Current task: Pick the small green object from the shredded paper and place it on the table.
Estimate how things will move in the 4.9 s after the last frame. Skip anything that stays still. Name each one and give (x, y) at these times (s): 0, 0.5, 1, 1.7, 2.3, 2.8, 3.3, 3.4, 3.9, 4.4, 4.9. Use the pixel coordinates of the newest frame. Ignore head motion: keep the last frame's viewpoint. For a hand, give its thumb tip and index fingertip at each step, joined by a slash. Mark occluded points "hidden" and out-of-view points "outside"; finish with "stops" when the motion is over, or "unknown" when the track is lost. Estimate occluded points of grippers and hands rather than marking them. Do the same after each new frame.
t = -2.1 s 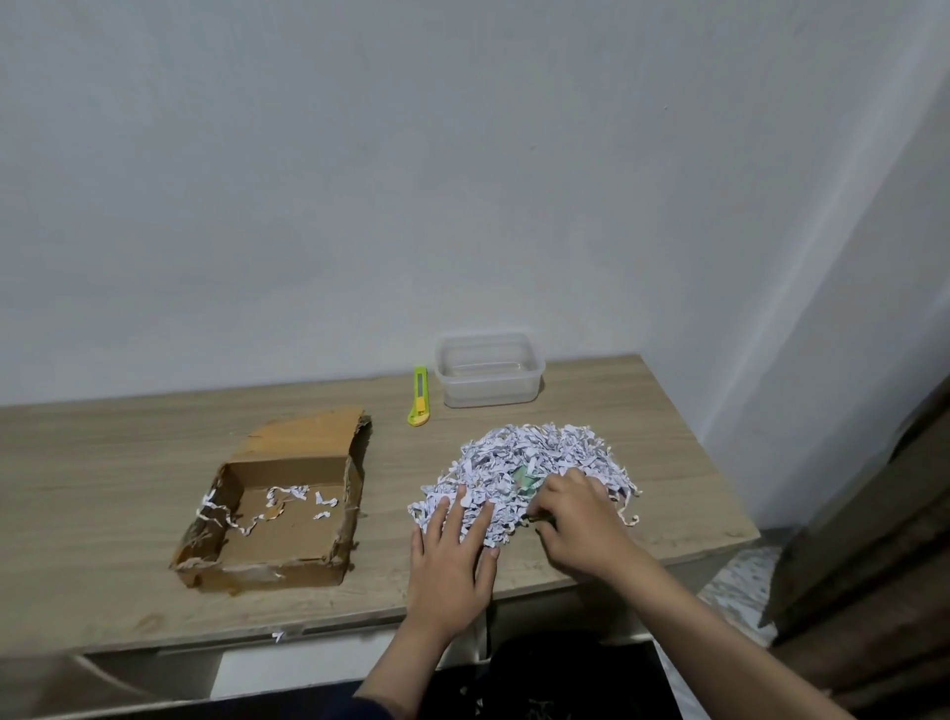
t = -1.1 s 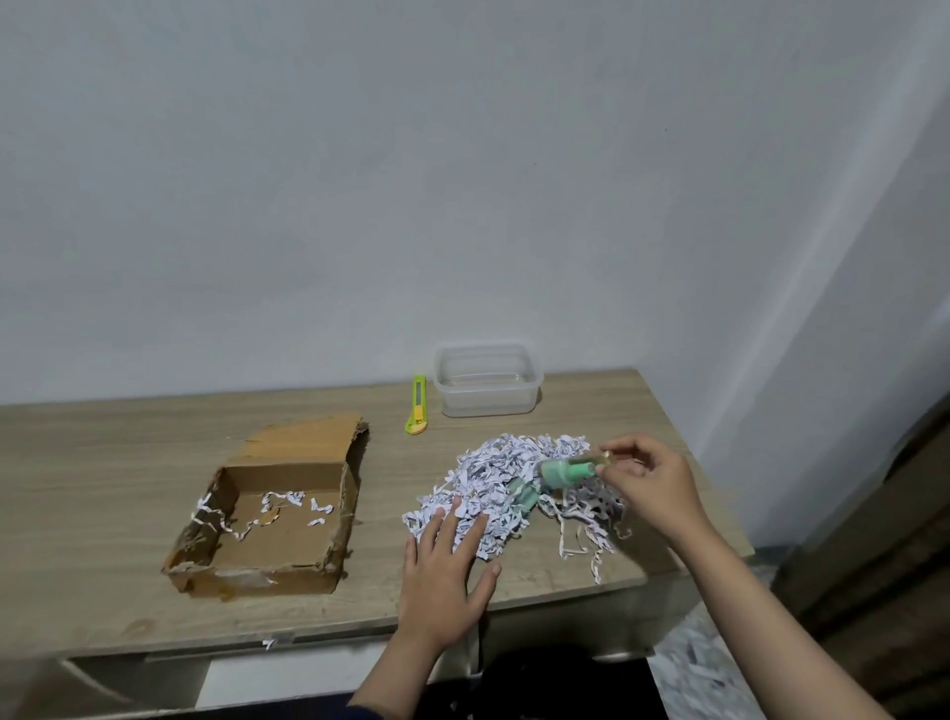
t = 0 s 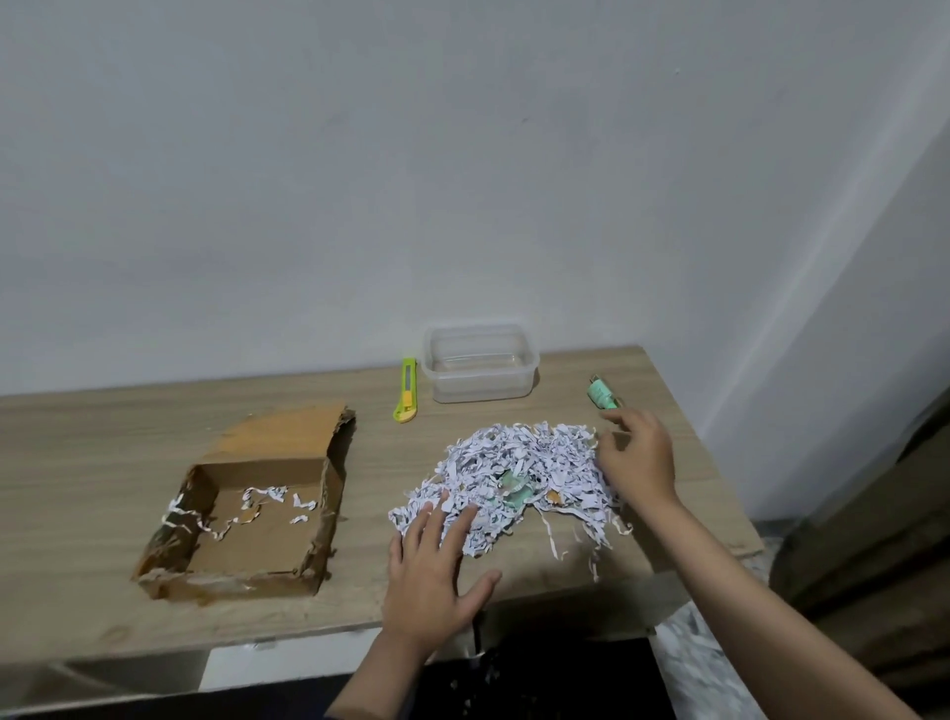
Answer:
small green object: (515, 488) (515, 488) (520, 493) (527, 500) (509, 513) (533, 493) (552, 464) (554, 460) (537, 468) (541, 474) (580, 441)
left hand: (496, 570)/(473, 508) (495, 567)/(469, 499) (494, 567)/(466, 502) (491, 564)/(456, 503) (492, 564)/(467, 497) (494, 569)/(469, 513) (494, 568)/(471, 516) (494, 568)/(469, 513) (489, 495)/(484, 482) (491, 477)/(491, 476) (497, 496)/(477, 450)
right hand: (604, 434)/(600, 415) (532, 498)/(527, 470) (505, 483)/(494, 481) (541, 506)/(530, 484) (502, 522)/(498, 488) (523, 502)/(527, 477) (537, 464)/(558, 446) (533, 465)/(554, 441) (510, 499)/(525, 456) (515, 507)/(526, 456) (572, 435)/(578, 399)

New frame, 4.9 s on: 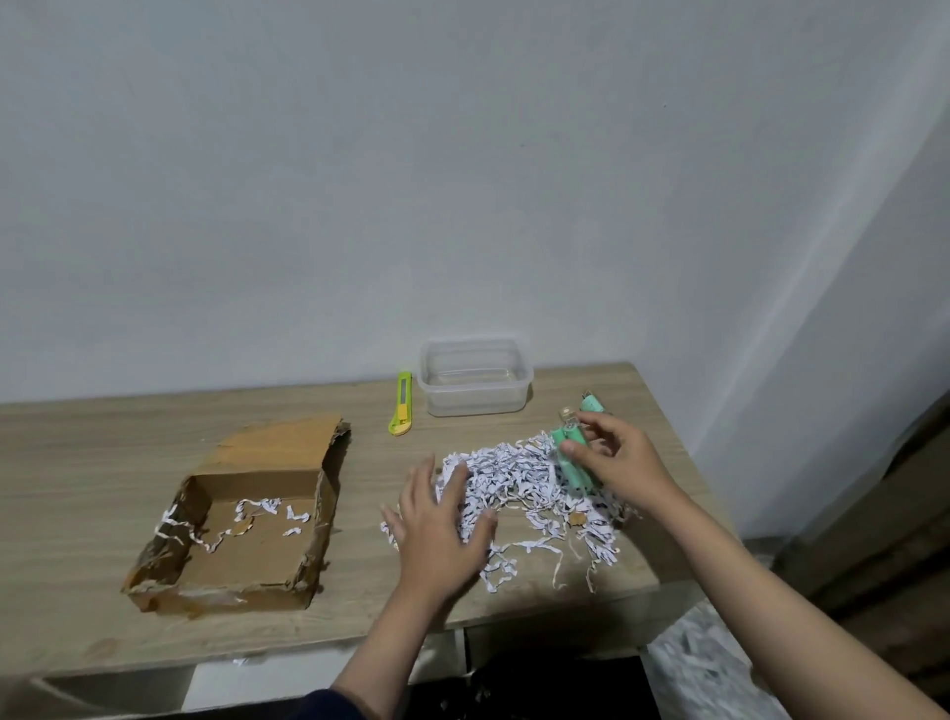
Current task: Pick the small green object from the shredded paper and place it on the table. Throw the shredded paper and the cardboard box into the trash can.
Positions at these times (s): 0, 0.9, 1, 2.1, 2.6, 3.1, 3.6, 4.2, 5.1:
small green object: (573, 454) (617, 406) (617, 403) (633, 407) stops
white shredded paper: (517, 487) (517, 487) (517, 487) (508, 442) (606, 535) outside outside outside outside
left hand: (491, 507)/(472, 463) (498, 529)/(459, 477) (499, 532)/(450, 473) (491, 449)/(488, 425) (579, 572)/(586, 537) outside (538, 696)/outside (543, 665)/(544, 657) (462, 540)/(443, 504)
right hand: (565, 448)/(571, 414) (616, 384)/(629, 392) (618, 389)/(628, 389) (538, 436)/(531, 418) (652, 578)/(652, 554) outside outside (594, 668)/(586, 664) (466, 498)/(477, 442)

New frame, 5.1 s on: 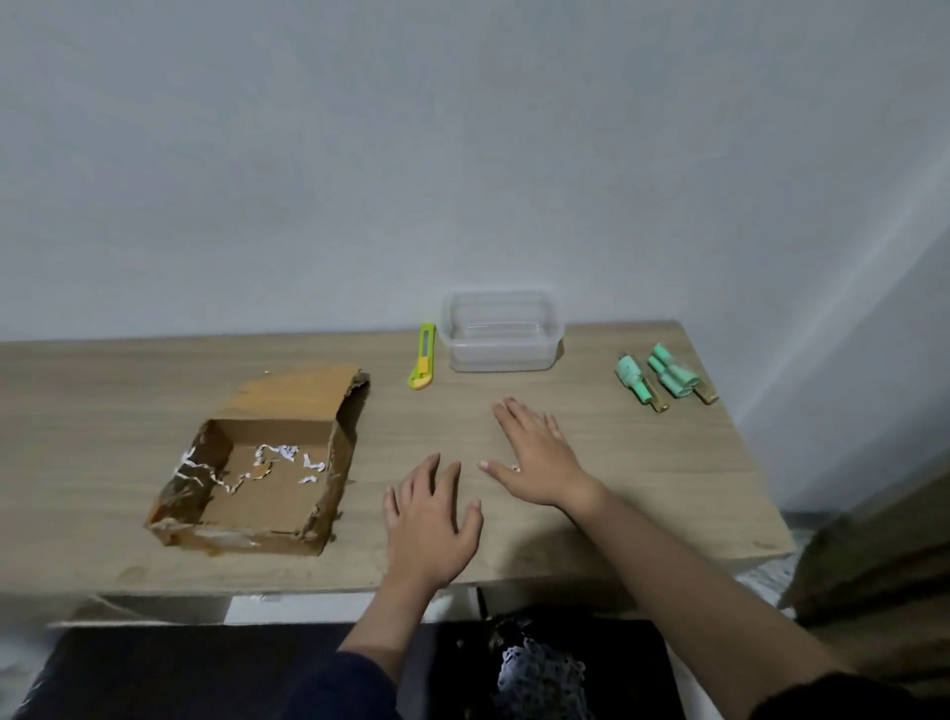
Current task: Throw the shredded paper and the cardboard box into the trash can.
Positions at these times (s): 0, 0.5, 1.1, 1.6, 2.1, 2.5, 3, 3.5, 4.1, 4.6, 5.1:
brown cardboard box: (257, 474) (257, 474) (257, 474) (257, 474) (257, 474) (259, 474) (253, 494) (253, 494) (315, 588) outside outside
left hand: (475, 502)/(458, 464) (473, 499)/(454, 463) (473, 499)/(455, 465) (432, 529)/(435, 483) (180, 496)/(177, 461) (195, 464)/(190, 427) (147, 439)/(190, 428) (200, 492)/(207, 454) (267, 585)/(264, 540) outside/(484, 716) outside/(508, 681)
right hand: (483, 459)/(497, 401) (539, 496)/(522, 489) (588, 646)/(576, 636) (582, 608)/(566, 602) (358, 481)/(350, 471) (312, 392)/(306, 403) (354, 410)/(330, 413) (286, 485)/(339, 449) (378, 572)/(403, 526) outside outside/(665, 711)

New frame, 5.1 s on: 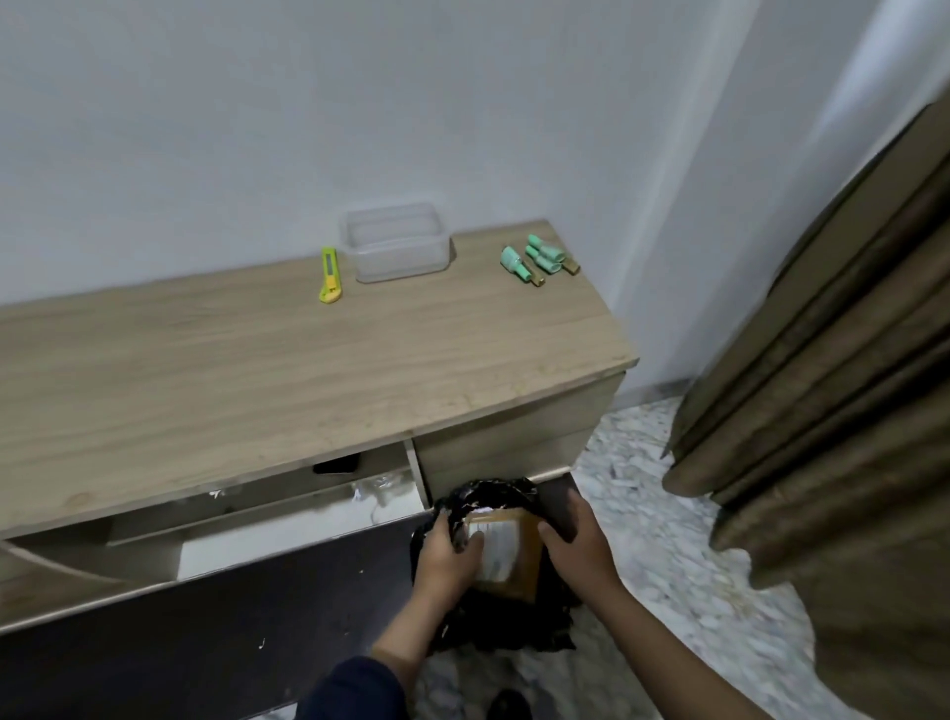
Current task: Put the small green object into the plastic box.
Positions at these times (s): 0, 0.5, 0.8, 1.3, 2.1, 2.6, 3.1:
small green object: (517, 264) (517, 264) (517, 264) (517, 264) (498, 248) (395, 214) (386, 254)
small green object: (546, 255) (546, 255) (546, 255) (546, 255) (515, 230) (398, 194) (391, 241)
brown cardboard box: (502, 552) (478, 513) (478, 513) hidden hidden hidden hidden
left hand: (481, 532)/(453, 508) (452, 397)/(454, 384) (404, 306)/(396, 298) (389, 251)/(351, 241) (384, 242)/(357, 238) (384, 241)/(359, 237) (384, 241)/(354, 232)
right hand: (540, 523)/(569, 489) (537, 396)/(535, 379) (527, 305)/(533, 286) (502, 266)/(528, 234) (491, 256)/(496, 236) (392, 222)/(384, 204) (396, 253)/(379, 233)

